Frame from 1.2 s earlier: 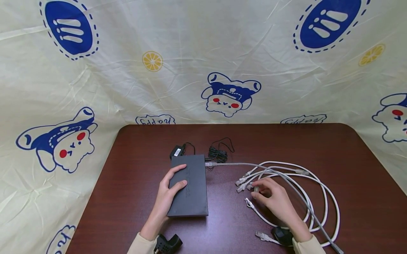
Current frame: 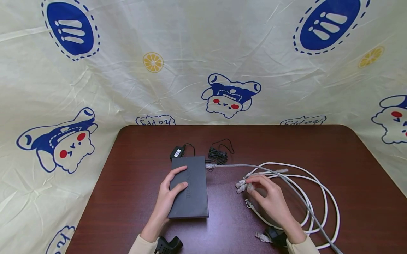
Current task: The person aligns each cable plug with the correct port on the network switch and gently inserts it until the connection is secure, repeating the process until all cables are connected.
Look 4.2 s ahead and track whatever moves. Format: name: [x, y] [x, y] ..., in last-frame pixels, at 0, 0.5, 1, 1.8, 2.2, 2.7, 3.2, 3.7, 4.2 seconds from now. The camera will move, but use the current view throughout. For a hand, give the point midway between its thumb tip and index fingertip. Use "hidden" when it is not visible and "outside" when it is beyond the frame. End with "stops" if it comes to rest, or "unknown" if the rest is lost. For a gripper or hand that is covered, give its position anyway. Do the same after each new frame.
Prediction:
short white ethernet cable: [264, 174] [258, 174] [253, 175] [263, 182] [266, 181] [265, 179] [262, 176] [258, 173] [255, 169]
right hand: [254, 184] [251, 182] [244, 183] [233, 183] [232, 182] [234, 183] [234, 180] [233, 176] [230, 174]

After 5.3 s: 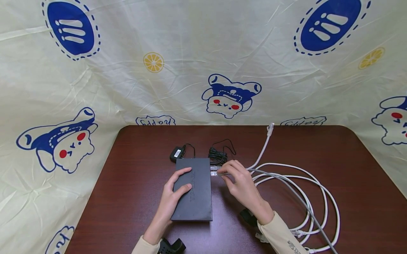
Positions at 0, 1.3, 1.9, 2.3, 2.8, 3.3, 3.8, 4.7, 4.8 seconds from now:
right hand: [227, 174] [225, 173] [224, 172] [224, 172] [227, 173] [236, 173] [244, 174] [250, 182] [251, 183]

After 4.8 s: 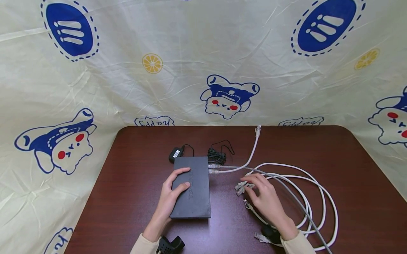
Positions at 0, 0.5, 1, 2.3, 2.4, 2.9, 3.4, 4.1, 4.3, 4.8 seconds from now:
long white ethernet cable: [306, 212] [306, 212] [306, 212] [303, 211] [303, 212] [303, 211] [302, 211] [303, 211] [302, 212] [298, 212]

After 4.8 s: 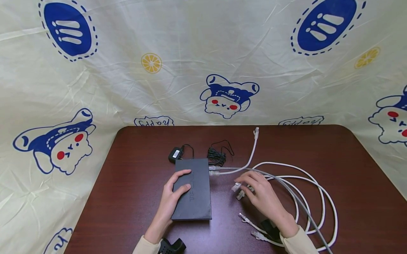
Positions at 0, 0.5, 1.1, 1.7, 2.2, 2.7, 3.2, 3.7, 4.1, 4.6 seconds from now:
long white ethernet cable: [298, 212] [295, 211] [295, 210] [292, 208] [291, 207] [287, 204] [284, 204] [288, 207] stops
right hand: [245, 183] [239, 180] [237, 173] [237, 170] [238, 170] [238, 163] [233, 166] [228, 172] [227, 175] [226, 175]

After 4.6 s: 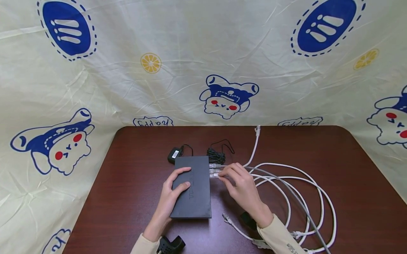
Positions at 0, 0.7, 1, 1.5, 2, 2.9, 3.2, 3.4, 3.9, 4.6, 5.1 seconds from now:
dark gray network switch: [192, 187] [191, 187] [192, 186] [191, 185] [188, 182] [185, 182] [186, 182] [188, 183] stops
long white ethernet cable: [289, 210] [286, 212] [287, 212] [286, 213] [281, 212] hidden hidden hidden hidden [280, 197] [280, 197]
right hand: [225, 176] [226, 176] [225, 174] [225, 174] [224, 172] [249, 176] [253, 179] [254, 181] [255, 185] [254, 188] [254, 192]

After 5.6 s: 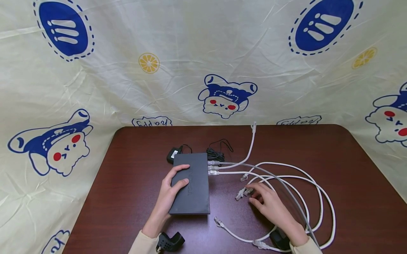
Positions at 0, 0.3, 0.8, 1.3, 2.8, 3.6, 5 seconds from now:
long white ethernet cable: [333, 210] [333, 211] [332, 212] [324, 213] [315, 213] [313, 212] [307, 210]
right hand: [253, 192] [254, 194] [254, 192] [248, 190] [233, 184] [234, 181] [230, 179]

